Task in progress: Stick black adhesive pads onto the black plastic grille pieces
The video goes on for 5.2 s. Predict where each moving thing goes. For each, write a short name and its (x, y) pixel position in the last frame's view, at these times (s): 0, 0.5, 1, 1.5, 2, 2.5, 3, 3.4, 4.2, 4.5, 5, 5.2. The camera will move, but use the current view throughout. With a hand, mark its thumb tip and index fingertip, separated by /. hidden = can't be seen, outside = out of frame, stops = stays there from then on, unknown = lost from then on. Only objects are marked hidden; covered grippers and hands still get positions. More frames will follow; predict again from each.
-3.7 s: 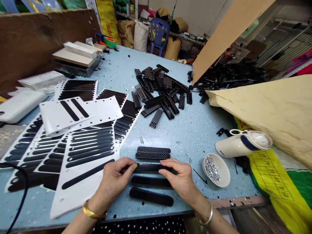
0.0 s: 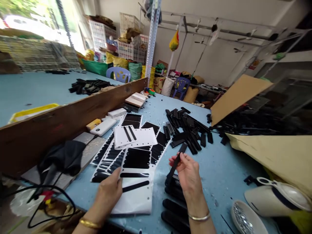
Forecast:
black adhesive pad: (176, 162) (167, 202) (181, 195) (180, 198) (181, 188) (178, 187) (178, 187) (178, 187) (178, 187) (179, 187) (180, 187) (183, 188)
black plastic grille piece: (175, 184) (175, 184) (175, 184) (175, 184) (181, 189) (178, 188) (178, 189) (178, 188) (179, 188) (179, 187) (181, 187) (184, 187)
left hand: (124, 177)/(124, 171) (171, 196)/(167, 203) (180, 185)/(176, 192) (171, 184)/(170, 190) (171, 183)/(173, 182) (170, 182)/(172, 182) (171, 182)/(173, 182) (171, 182)/(172, 182) (174, 178)/(172, 184) stops
right hand: (180, 153)/(178, 156) (171, 206)/(167, 201) (196, 204)/(191, 197) (196, 201)/(193, 199) (197, 193)/(193, 191) (190, 189)/(186, 189) (188, 190)/(186, 191) (188, 190)/(186, 191) (188, 190)/(186, 190) (188, 190)/(186, 185) (190, 190)/(187, 184) (197, 194)/(196, 187)

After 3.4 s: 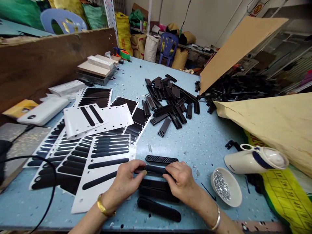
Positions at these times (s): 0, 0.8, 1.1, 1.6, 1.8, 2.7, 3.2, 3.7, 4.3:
black adhesive pad: (156, 170) (157, 170) (157, 169) (158, 170) (161, 170) (164, 172) hidden hidden hidden
black plastic grille piece: (156, 171) (156, 171) (156, 171) (157, 171) (160, 171) (163, 173) (158, 179) stops
left hand: (145, 170)/(147, 168) (149, 164)/(148, 169) (149, 164)/(148, 171) (150, 164)/(149, 170) (150, 165)/(149, 170) (147, 171)/(150, 166) (69, 183)/(69, 176) (71, 175)/(79, 175) (65, 199)/(69, 199)
right hand: (166, 173)/(163, 174) (165, 173)/(163, 172) (166, 173)/(163, 168) (168, 173)/(164, 168) (176, 175)/(175, 168) (183, 165)/(181, 177) (107, 166)/(110, 151) (107, 170)/(102, 166) (87, 191)/(84, 176)

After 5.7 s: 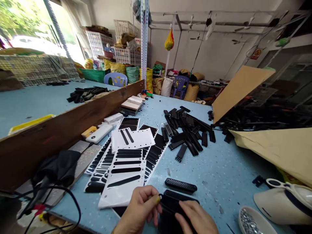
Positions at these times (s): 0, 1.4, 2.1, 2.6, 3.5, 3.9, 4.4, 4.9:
black adhesive pad: (172, 203) (177, 180) stops
left hand: (163, 194)/(160, 205) (168, 179)/(169, 176) (168, 179)/(169, 176) (168, 179)/(169, 176) (168, 180)/(169, 177) (168, 177)/(170, 177) (170, 173)/(170, 179) (170, 174)/(170, 178)
right hand: (179, 211)/(175, 203) (188, 184)/(184, 181) (187, 183)/(183, 182) (187, 183)/(184, 182) (187, 183)/(183, 183) (186, 183)/(184, 183) (186, 184)/(184, 184) (185, 183)/(183, 180)

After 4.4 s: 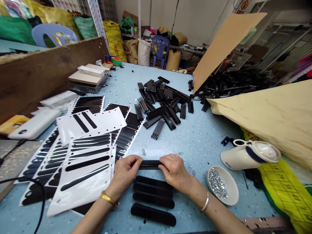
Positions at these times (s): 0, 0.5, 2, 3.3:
black plastic grille piece: (153, 215) (153, 215) (158, 209) (151, 200)
black plastic grille piece: (154, 200) (154, 200) (158, 202) (150, 193)
black plastic grille piece: (153, 190) (153, 190) (158, 194) (151, 188)
black plastic grille piece: (150, 165) (151, 165) (157, 177) (153, 178)
left hand: (142, 158)/(144, 163) (142, 159)/(143, 162) (152, 188)/(161, 177) (134, 206)/(142, 175)
right hand: (161, 164)/(158, 165) (160, 164)/(158, 162) (163, 170)/(160, 176) (171, 195)/(166, 179)

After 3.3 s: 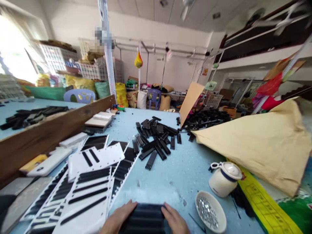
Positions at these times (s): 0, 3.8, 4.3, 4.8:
right hand: (167, 230)/(160, 208) outside outside (142, 171)/(141, 171)

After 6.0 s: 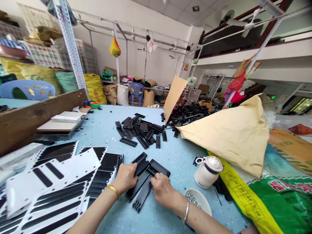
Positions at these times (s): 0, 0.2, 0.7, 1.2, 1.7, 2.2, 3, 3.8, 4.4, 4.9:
black plastic grille piece: (136, 185) (138, 185) outside outside outside outside outside outside outside outside
black plastic grille piece: (141, 169) (142, 168) (134, 226) outside outside outside outside outside outside outside
black plastic grille piece: (143, 195) (143, 196) (145, 195) (137, 202) (130, 216) (129, 226) (129, 226) (129, 226) (129, 226) outside
black plastic grille piece: (135, 186) (135, 186) (135, 187) (135, 187) (135, 187) (137, 183) (131, 214) (130, 216) (132, 213) (137, 230)
black plastic grille piece: (155, 172) (158, 179) (158, 179) (158, 179) (158, 179) (158, 179) (159, 176) (130, 207) (133, 204) (137, 221)
black plastic grille piece: (160, 168) (160, 168) (160, 168) (160, 168) (160, 168) (160, 168) (160, 168) (160, 168) (158, 162) (158, 166)
left hand: (138, 175)/(138, 168) (140, 173)/(139, 167) outside/(131, 225) (117, 208)/(119, 204) (113, 223)/(121, 211) (126, 184)/(125, 181) (125, 204)/(120, 218) (119, 209)/(121, 209) (113, 208)/(119, 197) (118, 226)/(124, 213)
right hand: (157, 188)/(152, 185) (154, 194)/(149, 188) (157, 196)/(154, 191) (152, 203)/(149, 200) (149, 212)/(146, 202) (146, 176)/(149, 173) (165, 183)/(166, 177) (143, 196)/(147, 200) (152, 171)/(152, 175) (160, 208)/(151, 209)

